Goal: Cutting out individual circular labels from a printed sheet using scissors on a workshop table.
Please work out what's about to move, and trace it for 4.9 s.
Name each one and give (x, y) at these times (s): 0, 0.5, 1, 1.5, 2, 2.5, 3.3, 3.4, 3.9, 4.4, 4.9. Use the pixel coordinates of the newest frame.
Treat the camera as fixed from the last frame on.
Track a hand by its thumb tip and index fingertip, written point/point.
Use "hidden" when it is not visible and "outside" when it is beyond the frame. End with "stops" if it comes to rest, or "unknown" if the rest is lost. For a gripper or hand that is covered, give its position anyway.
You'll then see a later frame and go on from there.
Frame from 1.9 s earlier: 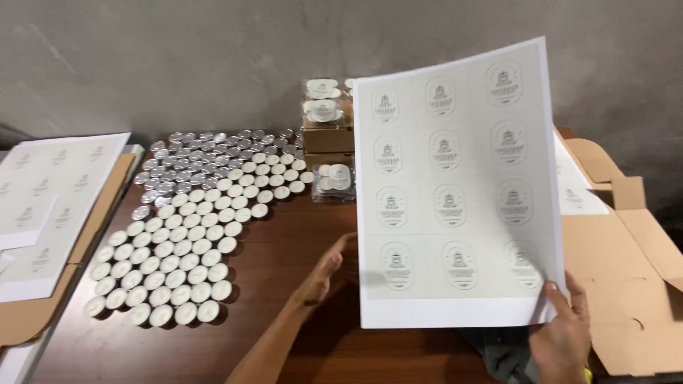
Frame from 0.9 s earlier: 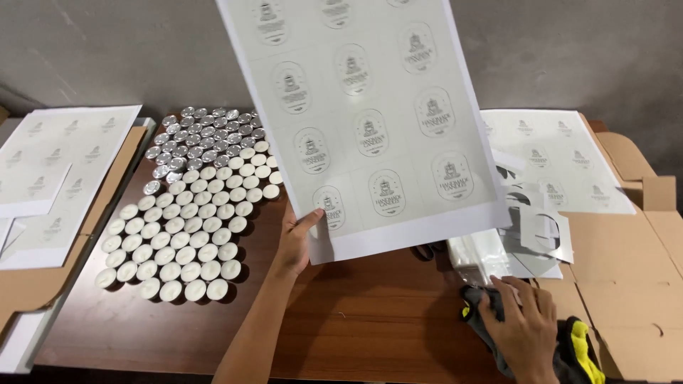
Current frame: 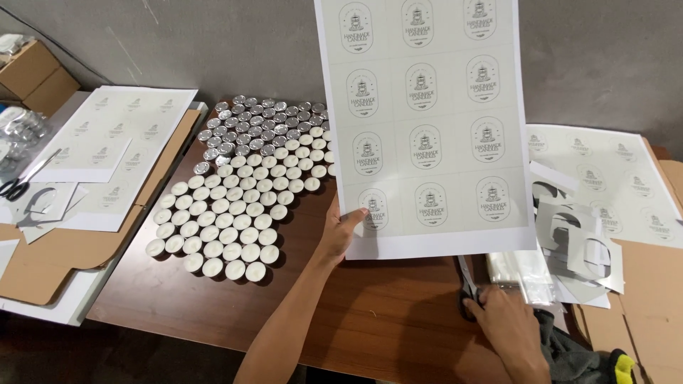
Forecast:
large printed label sheet: (424, 109) (430, 120) (429, 115) (437, 117) (436, 117) (440, 124) (453, 133) (458, 136) (453, 135) (465, 141) (463, 141)
black-handled scissors: (467, 288) (487, 348) (435, 360) (431, 309) (430, 299) (431, 295) (434, 287) (436, 284) (434, 282) (438, 277) (438, 275)
left hand: (367, 210)/(360, 182) (380, 213)/(367, 185) (382, 213)/(368, 186) (385, 216)/(372, 189) (384, 215)/(370, 188) (388, 218)/(376, 191) (396, 225)/(387, 198) (398, 226)/(390, 199) (397, 225)/(389, 199) (401, 229)/(393, 202) (401, 231)/(392, 203)
right hand: (466, 303)/(482, 308) (509, 374)/(497, 363) (439, 362)/(431, 369) (430, 329)/(425, 329) (429, 321)/(427, 322) (423, 312)/(433, 324) (426, 303)/(431, 314) (425, 301)/(430, 313) (425, 298)/(429, 311) (428, 294)/(427, 303) (429, 290)/(428, 300)

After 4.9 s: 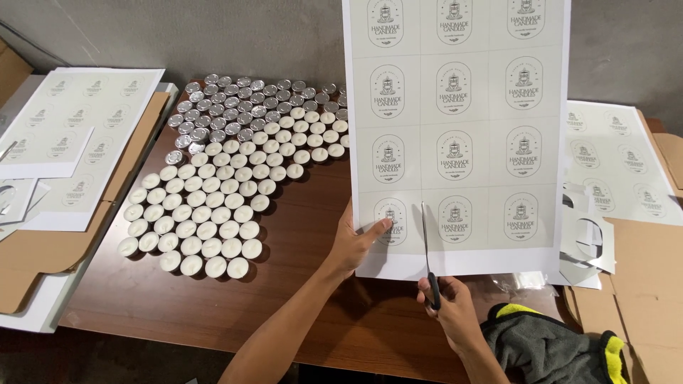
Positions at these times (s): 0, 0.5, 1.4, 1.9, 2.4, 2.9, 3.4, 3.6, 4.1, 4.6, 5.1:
large printed label sheet: (455, 122) (450, 121) (441, 137) (441, 137) (456, 145) (455, 147) (455, 146) (453, 143) (460, 146) (458, 154) (462, 164)
black-handled scissors: (429, 263) (429, 256) (449, 265) (434, 254) (438, 237) (435, 233) (434, 227) (431, 226) (436, 216) (438, 240) (469, 229)
left hand: (390, 221)/(379, 190) (391, 221)/(381, 192) (388, 220)/(376, 188) (392, 222)/(380, 193) (399, 230)/(390, 201) (399, 229)/(388, 199) (402, 230)/(392, 209) (402, 229)/(391, 208) (406, 234)/(395, 212) (397, 230)/(390, 201) (390, 230)/(388, 202)
right hand: (420, 279)/(420, 288) (421, 273)/(422, 278) (453, 284)/(445, 299) (431, 267)/(429, 280) (426, 254)/(433, 271) (426, 246)/(419, 253) (419, 233)/(421, 253) (419, 238)/(424, 258) (423, 223)/(426, 246) (438, 255)/(438, 271) (483, 247)/(502, 257)

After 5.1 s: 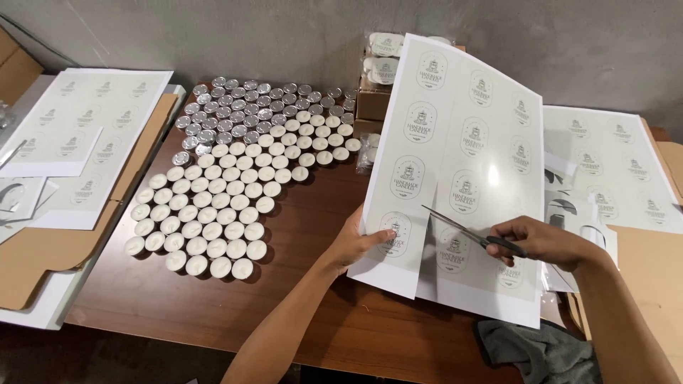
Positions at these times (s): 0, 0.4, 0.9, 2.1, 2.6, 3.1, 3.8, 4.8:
black-handled scissors: (473, 233) (465, 226) (466, 225) (464, 218) (454, 215) (454, 218) (447, 217) (435, 216)
right hand: (487, 251)/(505, 261) (477, 243)/(497, 247) (479, 242)/(504, 233) (476, 239)/(506, 220) (465, 237)/(494, 224) (465, 239)/(494, 225) (458, 237)/(487, 227) (444, 236)/(472, 225)

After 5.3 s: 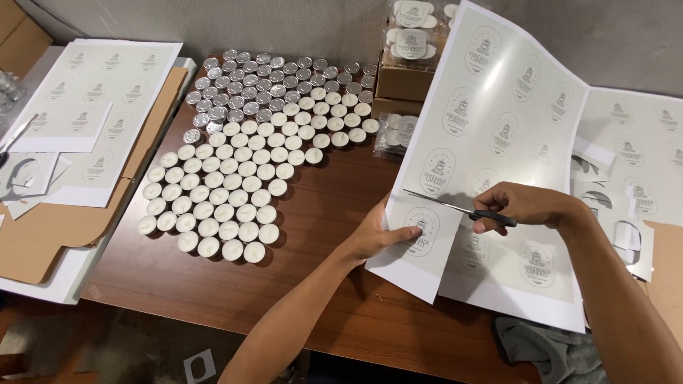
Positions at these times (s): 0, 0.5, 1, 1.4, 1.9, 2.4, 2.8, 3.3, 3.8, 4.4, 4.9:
large printed label sheet: (495, 160) (495, 162) (497, 162) (497, 163) (498, 168) (503, 175) (503, 175) (503, 175) (508, 175) outside outside
black-handled scissors: (462, 209) (454, 208) (451, 206) (450, 207) (447, 207) (469, 214) (413, 251) (398, 254) stops
small single-label paper piece: hidden hidden hidden hidden hidden (387, 209) (366, 192) (364, 191) (366, 192) (371, 193) (370, 198)
left hand: (418, 231)/(417, 195) (417, 232)/(400, 176) (418, 231)/(405, 179) (417, 232)/(389, 179) (423, 240)/(391, 183) (393, 203)/(373, 165) (374, 180)/(365, 168) (374, 178)/(363, 169) (366, 180)/(362, 170) (377, 182)/(367, 172) (377, 185)/(367, 173)
right hand: (469, 231)/(499, 221) (461, 227)/(493, 219) (457, 226)/(490, 216) (455, 226)/(491, 214) (456, 230)/(478, 225) (480, 236)/(485, 235) (425, 275)/(436, 266) (476, 237)/(504, 231) (560, 251)/(607, 242) outside unknown

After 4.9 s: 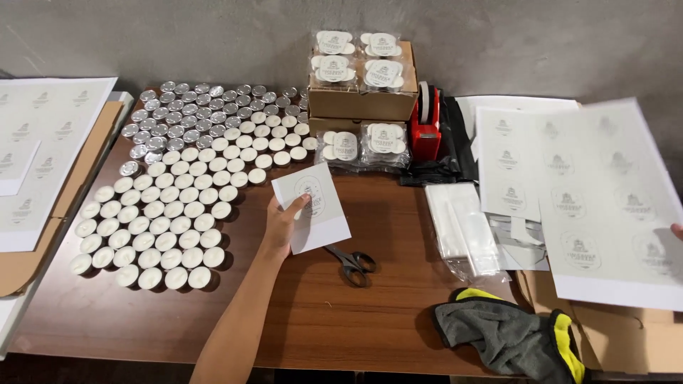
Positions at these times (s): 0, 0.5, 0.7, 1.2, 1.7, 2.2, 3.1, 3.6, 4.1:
large printed label sheet: (563, 165) (546, 184) stops
black-handled scissors: (345, 259) (345, 259) (345, 259) (347, 261) (405, 215) (375, 233) (376, 238) stops
small single-label paper piece: (311, 208) (315, 206) (313, 200) (312, 198) (316, 203) (325, 212) (337, 222) (341, 226) (345, 232)
left hand: (315, 195)/(307, 185) (314, 198)/(308, 189) (301, 194)/(298, 184) (298, 190)/(304, 185) (302, 190)/(312, 192) (317, 198)/(324, 206) (339, 216)/(340, 212) (343, 222)/(344, 217) (348, 230)/(346, 221)

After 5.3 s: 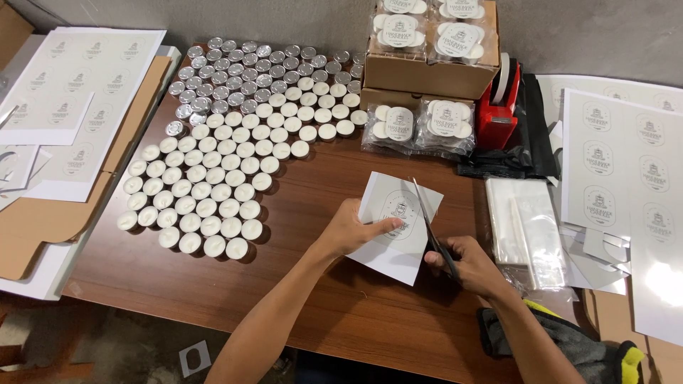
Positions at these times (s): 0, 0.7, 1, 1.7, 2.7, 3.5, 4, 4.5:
black-handled scissors: (431, 234) (434, 238) (436, 242) (436, 246) (450, 225) stops
small single-label paper piece: (394, 227) (393, 231) (390, 234) (386, 238) (406, 193) stops
left hand: (400, 226)/(399, 215) (400, 232)/(397, 225) (398, 236)/(395, 230) (394, 241)/(386, 238) (418, 239)/(413, 206) (409, 221)/(407, 204) (418, 209)/(414, 212) (406, 212)/(405, 210)
right hand: (420, 252)/(432, 270) (424, 260)/(434, 270) (428, 263)/(439, 274) (429, 272)/(446, 280) (432, 244)/(436, 261) (428, 243)/(437, 259) (427, 239)/(437, 260) (428, 238)/(437, 258)

